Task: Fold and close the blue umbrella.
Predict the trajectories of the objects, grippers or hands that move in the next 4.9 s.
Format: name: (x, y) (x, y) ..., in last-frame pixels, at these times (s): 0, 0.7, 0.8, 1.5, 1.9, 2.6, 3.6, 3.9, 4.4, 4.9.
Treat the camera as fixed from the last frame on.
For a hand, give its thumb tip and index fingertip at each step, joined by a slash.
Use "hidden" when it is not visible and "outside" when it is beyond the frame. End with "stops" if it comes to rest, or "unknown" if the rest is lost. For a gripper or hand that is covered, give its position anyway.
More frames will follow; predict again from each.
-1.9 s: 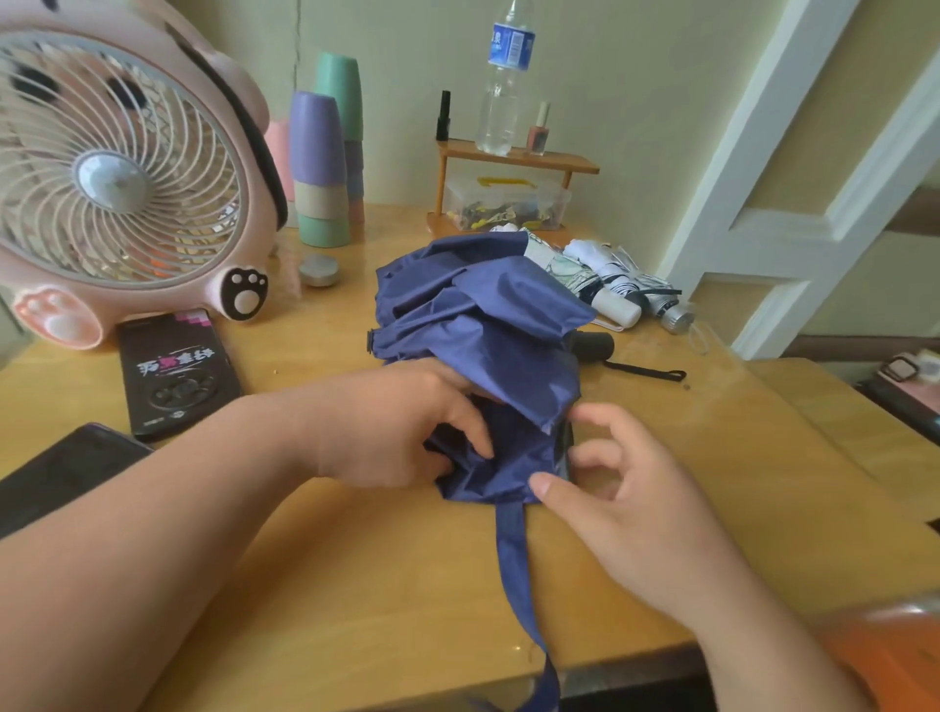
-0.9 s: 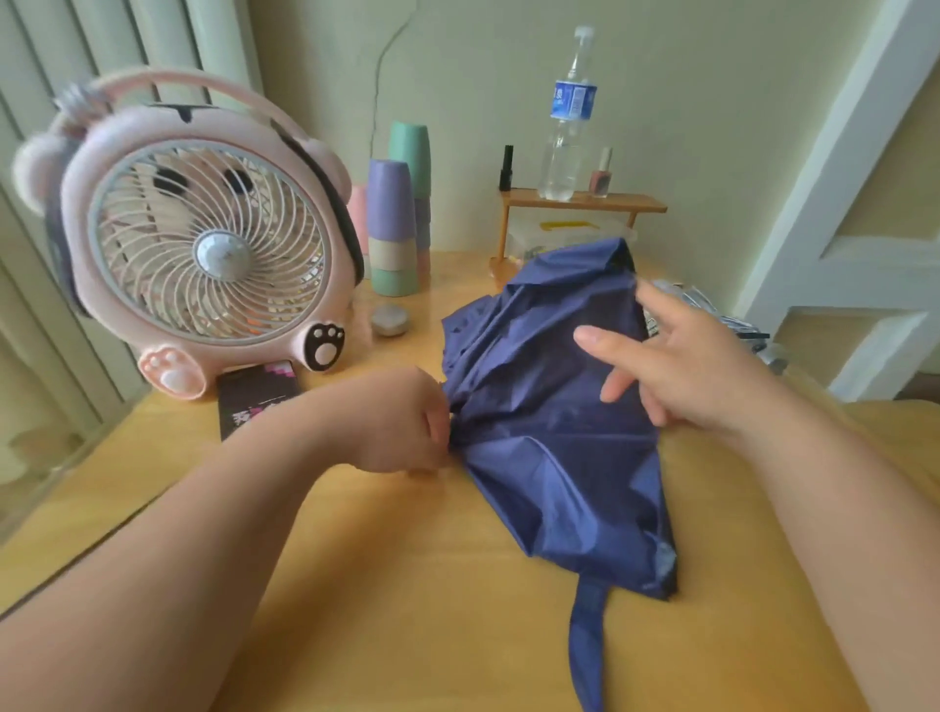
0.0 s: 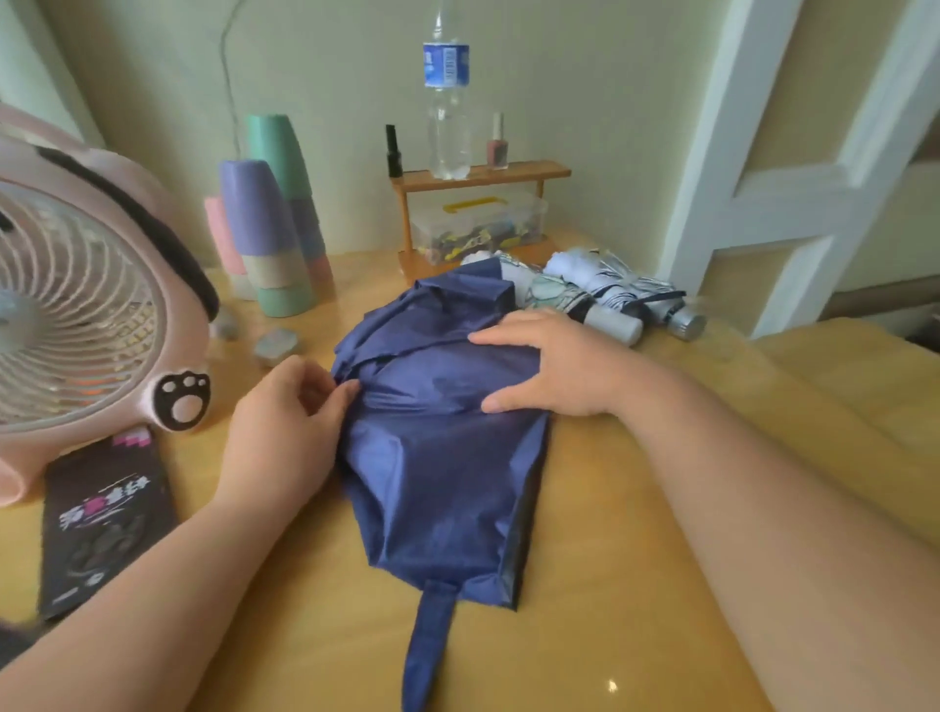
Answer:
blue folding umbrella: (441, 404) (450, 380) (448, 383) (447, 400) (443, 389) (425, 400) (431, 401) (426, 397) (436, 398) (424, 402)
left hand: (354, 381)/(331, 396) (462, 467)/(426, 498) (465, 459)/(429, 480) (367, 539)/(384, 501) (389, 505)/(391, 472) (404, 562)/(428, 499) (366, 517)/(366, 510) (362, 522)/(358, 518) (359, 526)/(343, 531) (360, 501)/(340, 508)
right hand: (485, 407)/(469, 334) (482, 396)/(494, 319) (482, 392)/(492, 319) (481, 398)/(489, 324) (481, 400)/(493, 326) (489, 549)/(523, 471) (584, 509)/(550, 474) (504, 543)/(494, 474) (504, 589)/(473, 516) (612, 535)/(591, 503)

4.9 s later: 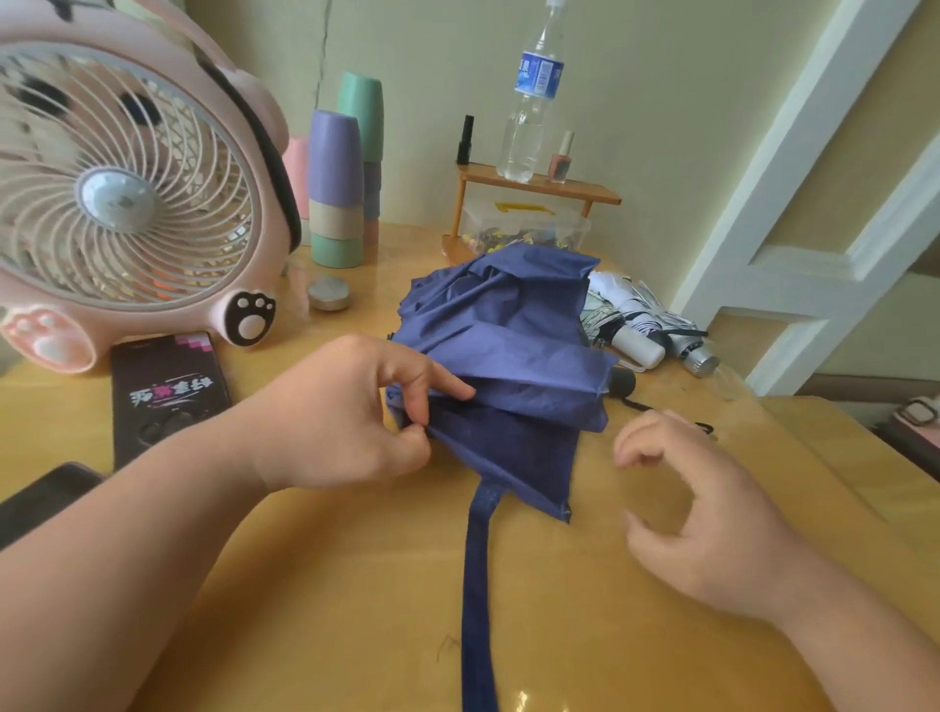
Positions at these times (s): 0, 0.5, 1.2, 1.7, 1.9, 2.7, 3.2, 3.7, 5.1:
blue folding umbrella: (502, 364) (512, 364) (518, 372) (513, 387) (508, 391) (516, 375) (516, 381) (510, 389) (520, 388)
left hand: (426, 436)/(416, 436) (442, 439)/(436, 434) (427, 437)/(429, 428) (448, 475)/(462, 466) (444, 498)/(475, 458) (496, 491)/(498, 497) (474, 506)/(522, 498) (432, 541)/(445, 519) (453, 394)/(422, 422)
right hand: (628, 512)/(624, 479) (615, 501)/(636, 513) (628, 508)/(663, 518) (576, 531)/(584, 502) (577, 553)/(581, 540) (555, 529)/(567, 452) (530, 545)/(542, 437) (563, 688)/(562, 673) (586, 461)/(637, 402)

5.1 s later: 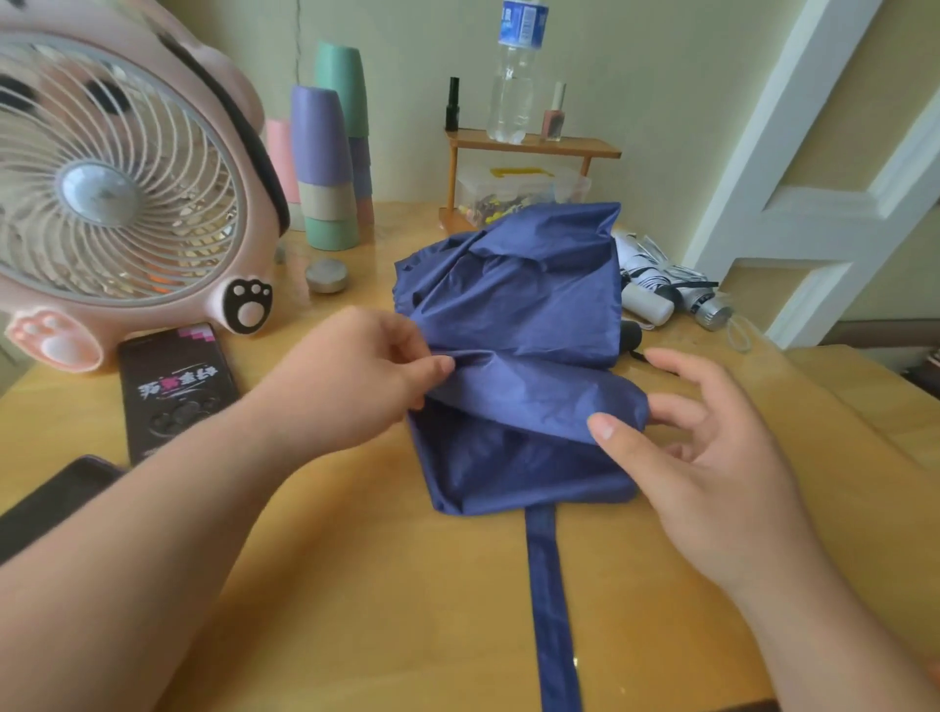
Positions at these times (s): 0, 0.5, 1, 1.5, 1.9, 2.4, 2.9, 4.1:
blue folding umbrella: (517, 349) (522, 342) (514, 341) (506, 338) (493, 336) (509, 329) (520, 335) (524, 334)
left hand: (451, 361)/(421, 391) (455, 377)/(443, 346) (478, 356)/(424, 345) (512, 417)/(486, 370) (494, 388)/(470, 353) (513, 402)/(497, 309) (436, 379)/(468, 337) (507, 410)/(480, 258)
right hand: (588, 417)/(640, 354) (609, 394)/(601, 350) (553, 452)/(539, 438) (543, 327)/(521, 321) (517, 353)/(511, 309) (528, 316)/(542, 295) (579, 363)/(569, 294) (626, 366)/(591, 293)

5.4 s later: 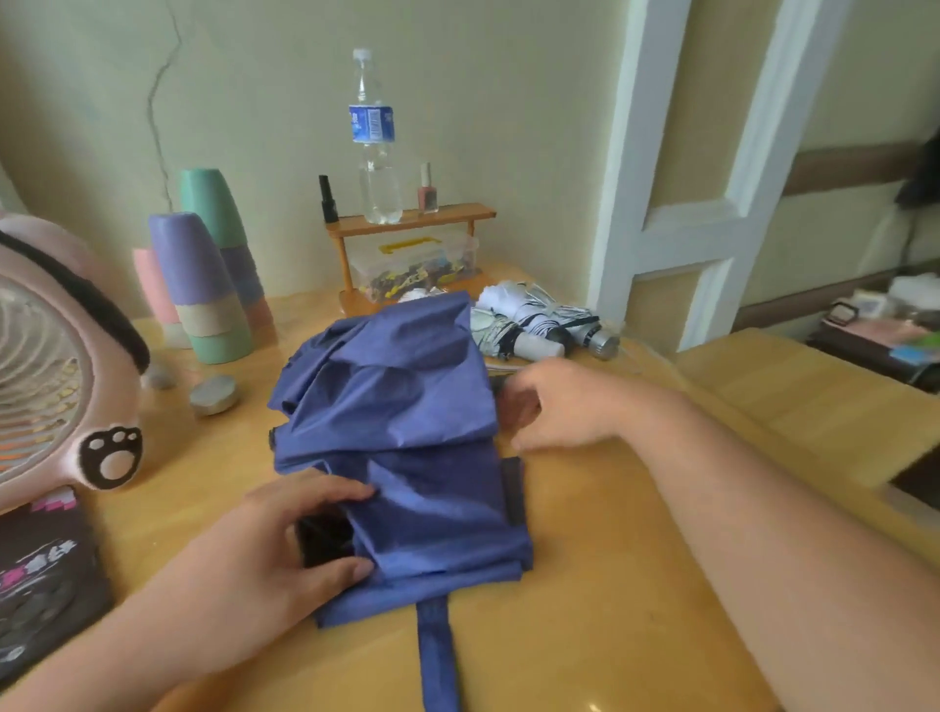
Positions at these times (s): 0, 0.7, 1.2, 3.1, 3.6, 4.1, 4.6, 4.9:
blue folding umbrella: (404, 437) (409, 435) (410, 444) (421, 440) (429, 439) (430, 445) (430, 427) (413, 435)
left hand: (366, 592)/(376, 517) (382, 540)/(372, 467) (311, 503)/(318, 456) unknown
right hand: (511, 446)/(496, 424) (506, 419)/(511, 429) (510, 426)/(511, 421) (522, 437)/(512, 423) (516, 446)/(517, 441) (501, 417)/(506, 426) (478, 403)/(494, 412) (485, 412)/(503, 422)

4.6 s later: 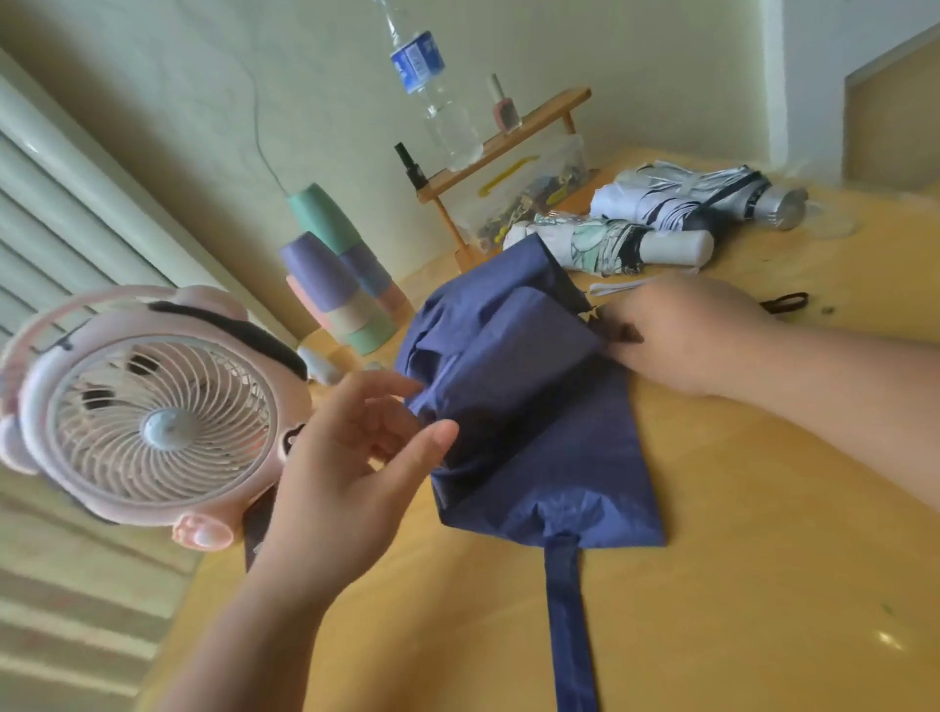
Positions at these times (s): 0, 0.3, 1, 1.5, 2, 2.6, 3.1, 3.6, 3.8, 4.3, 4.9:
blue folding umbrella: (526, 385) (513, 395) (474, 398) (478, 385) (487, 394) (474, 411) (495, 437) (494, 440) (514, 443) (509, 401) (503, 401)
left hand: (446, 428)/(423, 401) (448, 519)/(427, 494) (467, 545)/(440, 499) (464, 522)/(471, 509) (480, 504)/(474, 487) (451, 487)/(437, 494) (453, 534)/(449, 491) (452, 545)/(459, 556) (460, 482)/(463, 454) (514, 507)/(492, 372) (530, 419)/(503, 354)
right hand: (591, 340)/(614, 345) (602, 349)/(628, 355) (524, 429)/(488, 420) (499, 409)/(481, 375) (428, 397)/(462, 333) (424, 366)/(488, 352) (450, 442)/(473, 359) (449, 443)/(470, 349) (449, 441)/(466, 346) (516, 346)/(523, 325) (619, 542)/(600, 494)

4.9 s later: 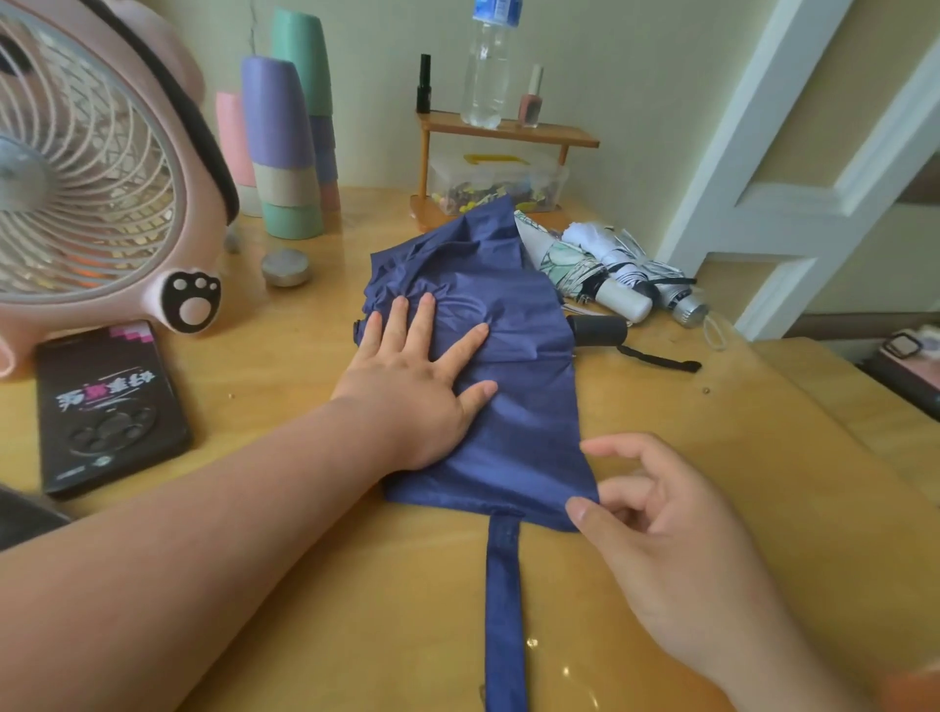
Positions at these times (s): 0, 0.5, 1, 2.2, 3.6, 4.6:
blue folding umbrella: (492, 352) (489, 358) (488, 360) (496, 346) (470, 351) (472, 352)
left hand: (498, 379)/(483, 313) (527, 417)/(487, 313) (447, 339)/(409, 264) (381, 463)/(438, 437) (398, 397)/(390, 374) (456, 450)/(443, 361)
right hand: (568, 502)/(577, 458) (596, 443)/(609, 428) (548, 310)/(576, 270) (559, 506)/(560, 498) (479, 373)/(486, 333) (472, 377)/(477, 340)

